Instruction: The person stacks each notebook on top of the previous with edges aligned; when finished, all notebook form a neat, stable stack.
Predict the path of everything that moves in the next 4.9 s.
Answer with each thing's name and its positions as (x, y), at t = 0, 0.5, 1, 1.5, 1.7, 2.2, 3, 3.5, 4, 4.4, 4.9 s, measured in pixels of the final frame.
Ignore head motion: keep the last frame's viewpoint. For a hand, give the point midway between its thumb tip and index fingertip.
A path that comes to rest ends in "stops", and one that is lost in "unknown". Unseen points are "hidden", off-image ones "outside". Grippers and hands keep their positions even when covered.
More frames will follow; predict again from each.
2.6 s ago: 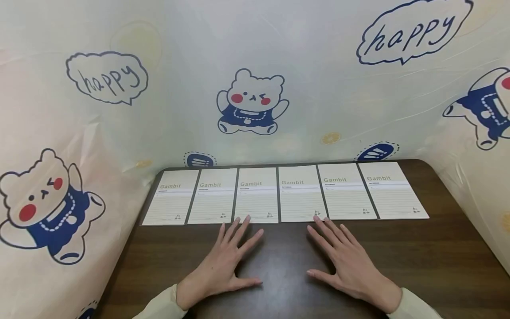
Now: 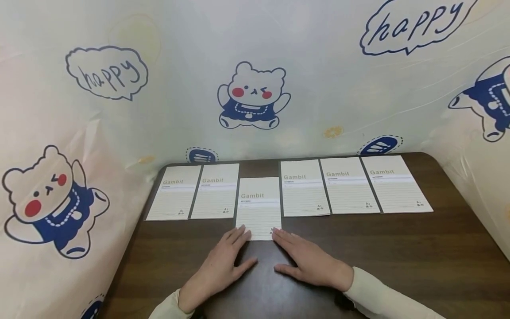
white Gambit notebook: (258, 207) (259, 207) (258, 208) (258, 209) (257, 209) (268, 200) (304, 187) stops
left hand: (246, 245) (228, 228) (223, 225) (225, 228) (223, 229) (235, 221) (275, 204) (276, 205) (275, 206) (274, 205) (246, 211)
right hand: (267, 250) (275, 236) (280, 229) (275, 229) (273, 229) (286, 219) (320, 202) (320, 203) (319, 205) (317, 202) (283, 206)

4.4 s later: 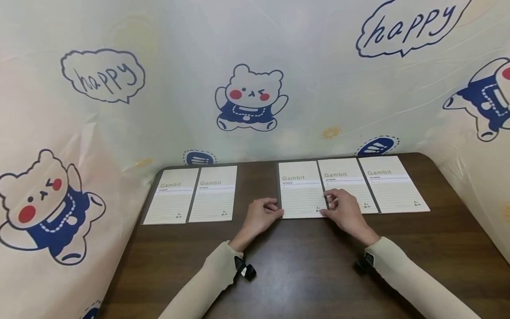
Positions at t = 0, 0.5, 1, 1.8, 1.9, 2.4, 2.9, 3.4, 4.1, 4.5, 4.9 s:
white Gambit notebook: (213, 193) (213, 193) (213, 193) (214, 193) (214, 193) (221, 205) (224, 210) (224, 209) (230, 213) (238, 208) (265, 198)
left hand: (273, 207) (245, 213) (201, 214) (201, 225) (202, 225) (210, 241) (209, 235) (194, 222) (194, 229) (205, 223) (233, 213)
right hand: (316, 203) (281, 208) (239, 227) (216, 237) (216, 237) (225, 254) (228, 250) (237, 229) (243, 228) (253, 224) (281, 213)

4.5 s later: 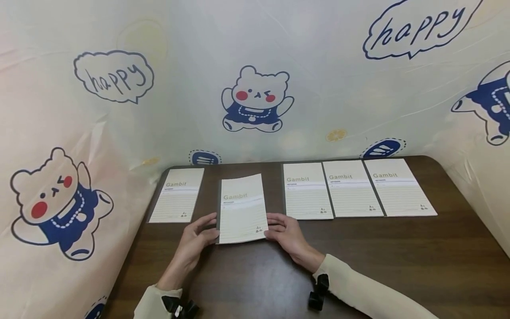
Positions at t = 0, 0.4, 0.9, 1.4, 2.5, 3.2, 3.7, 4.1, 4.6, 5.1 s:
white Gambit notebook: (242, 208) (270, 198) (304, 190) (309, 188) (307, 188) stops
white Gambit notebook: (176, 195) (176, 195) (176, 195) (176, 195) (176, 195) (176, 195) (176, 195) (179, 194) (180, 194) (201, 200)
left hand: (209, 223) (237, 213) (272, 203) (278, 201) (272, 201) (194, 210) (162, 217) (161, 214) (165, 218) (187, 225)
right hand: (257, 225) (285, 214) (318, 206) (324, 204) (318, 201) (250, 221) (203, 237) (179, 235) (180, 236) (205, 244)

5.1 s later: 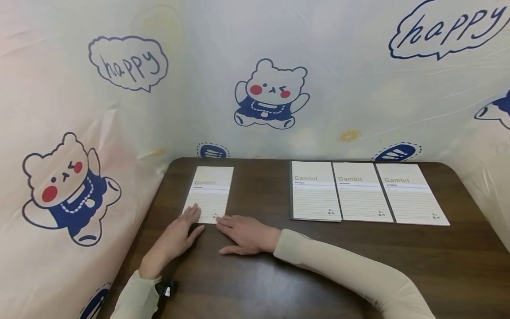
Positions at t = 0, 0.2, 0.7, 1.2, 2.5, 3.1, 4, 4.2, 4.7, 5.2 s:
white Gambit notebook: (208, 194) (219, 198) (233, 202) (234, 202) (247, 204) (293, 191) (318, 189) stops
left hand: (193, 219) (205, 225) (219, 229) (206, 212) (214, 211) (259, 199) (285, 198) (284, 198) (299, 197) (345, 224)
right hand: (210, 238) (224, 243) (240, 243) (244, 221) (261, 213) (307, 198) (332, 197) (331, 198) (341, 202) (366, 215)

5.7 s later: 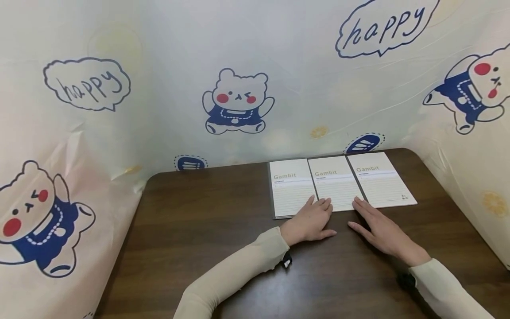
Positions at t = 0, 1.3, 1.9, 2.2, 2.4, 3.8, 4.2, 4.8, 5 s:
white Gambit notebook: (336, 183) (343, 201) (344, 201) (344, 201) (344, 202) (311, 185) (296, 184) stops
left hand: (328, 219) (328, 229) (319, 221) (318, 220) (317, 221) (282, 209) (268, 206) stops
right hand: (344, 214) (364, 220) (372, 217) (368, 220) (368, 222) (331, 206) (314, 202) (309, 204) (309, 204)

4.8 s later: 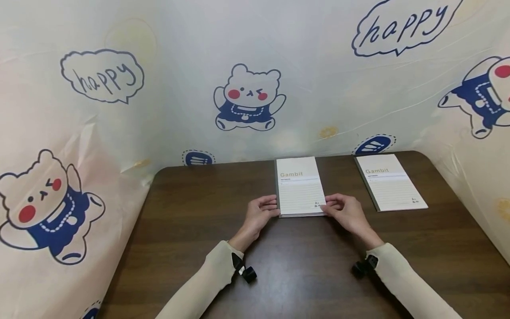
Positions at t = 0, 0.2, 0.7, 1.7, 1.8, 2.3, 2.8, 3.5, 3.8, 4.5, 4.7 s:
white Gambit notebook: (390, 182) (390, 182) (390, 182) (390, 182) (390, 182) (390, 182) (391, 181) (385, 188) (377, 197) (370, 205) (370, 205)
left hand: (272, 205) (272, 204) (272, 205) (302, 198) (313, 202) (351, 213) (374, 219) (371, 228) (361, 239) (356, 225) (352, 219)
right hand: (316, 204) (317, 204) (317, 205) (351, 203) (363, 203) (396, 203) (397, 206) (392, 216) (383, 228) (384, 225) (388, 217)

